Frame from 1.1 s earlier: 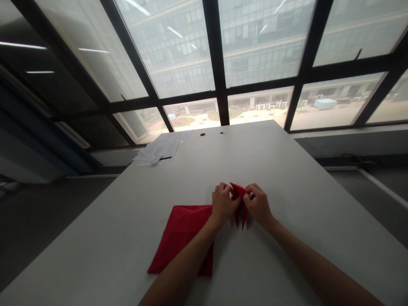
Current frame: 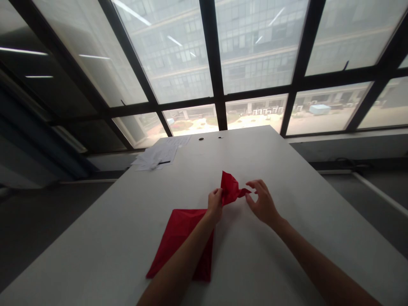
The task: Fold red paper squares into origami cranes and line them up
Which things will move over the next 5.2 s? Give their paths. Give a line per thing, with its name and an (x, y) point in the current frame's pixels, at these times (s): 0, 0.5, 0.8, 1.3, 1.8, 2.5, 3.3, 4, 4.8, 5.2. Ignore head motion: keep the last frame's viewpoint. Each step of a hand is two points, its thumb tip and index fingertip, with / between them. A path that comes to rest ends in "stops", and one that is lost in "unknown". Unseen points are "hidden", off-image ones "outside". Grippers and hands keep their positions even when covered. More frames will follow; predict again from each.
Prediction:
small red origami paper: (231, 189) (239, 185) (250, 186) (244, 191) (241, 193) (242, 194) (237, 192) (238, 192) (245, 187) (241, 187)
left hand: (224, 187)/(227, 191) (233, 190)/(235, 192) (231, 186)/(230, 192) (242, 198)/(243, 194) (234, 191)/(234, 193) (234, 191)/(232, 189) (227, 186)/(224, 183) (234, 190)/(233, 191) stops
right hand: (247, 194)/(245, 185) (253, 185)/(252, 188) (257, 182)/(256, 185) (249, 189)/(249, 193) (248, 189)/(247, 193) (250, 190)/(249, 193) (248, 192)/(245, 192) (248, 193)/(245, 193) (258, 186)/(256, 185) (252, 188)/(251, 191)

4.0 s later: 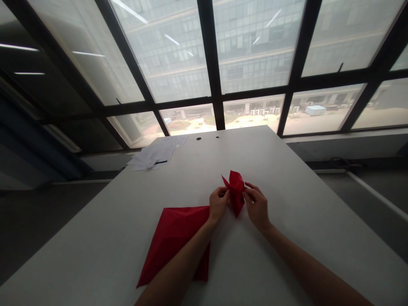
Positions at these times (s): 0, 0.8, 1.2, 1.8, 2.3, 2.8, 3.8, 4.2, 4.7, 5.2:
small red origami paper: (235, 191) (242, 186) (238, 186) (232, 187) (234, 178) (239, 181) (257, 211) (251, 220) stops
left hand: (231, 190)/(230, 190) (229, 187)/(231, 191) (230, 189)/(230, 193) (221, 185)/(222, 190) (218, 185)/(218, 188) (223, 185)/(220, 183) (259, 209)/(260, 196) (247, 214)/(248, 200) (231, 191)/(236, 191) (247, 223)/(248, 205)
right hand: (245, 192)/(242, 192) (254, 185)/(253, 184) (249, 187)/(248, 191) (242, 193)/(242, 199) (247, 187)/(246, 192) (255, 187)/(258, 192) (259, 215)/(253, 203) (255, 225)/(247, 210) stops

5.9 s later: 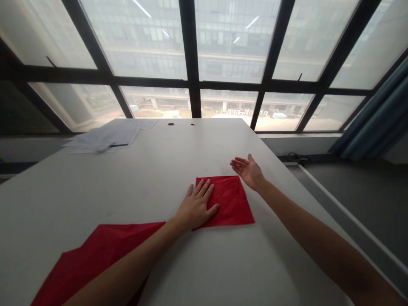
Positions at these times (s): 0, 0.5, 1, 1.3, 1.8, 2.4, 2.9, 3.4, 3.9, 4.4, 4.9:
small red origami paper: (221, 200) (220, 212) (216, 209) (219, 205) (210, 191) (209, 190) (210, 191) (211, 212) (210, 211) (211, 211) (218, 193)
left hand: (219, 204)/(215, 184) (216, 185)/(223, 185) (188, 176)/(191, 170) (199, 178)/(206, 178) (185, 175)/(193, 171) (187, 174)/(194, 172) (203, 180)/(205, 175) (221, 202)/(218, 185) (220, 202)/(217, 184) (220, 204)/(220, 186) (217, 202)/(215, 186)
right hand: (247, 157)/(236, 160) (236, 163)/(226, 167) (232, 164)/(224, 171) (230, 165)/(226, 166) (227, 176)/(222, 175) (226, 183)/(216, 193) (238, 165)/(229, 169) (228, 178)/(221, 189) (225, 157)/(218, 163) (224, 160)/(216, 167) (224, 159)/(217, 168)

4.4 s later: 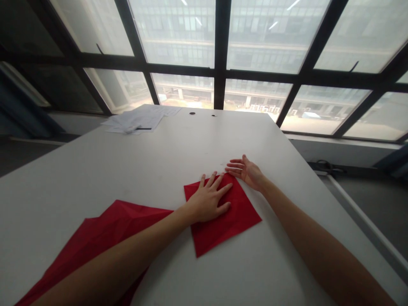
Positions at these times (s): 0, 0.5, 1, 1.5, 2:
small red origami paper: (221, 209) (230, 191) (237, 196) (230, 184) (231, 184)
left hand: (231, 204)/(234, 185) (228, 201)/(229, 184) (231, 207)/(239, 194) (230, 201)/(232, 189) (230, 203)/(235, 186)
right hand: (242, 157)/(233, 163) (243, 155)/(233, 164) (247, 151)/(233, 158) (237, 157)/(232, 161) (252, 152)/(241, 155)

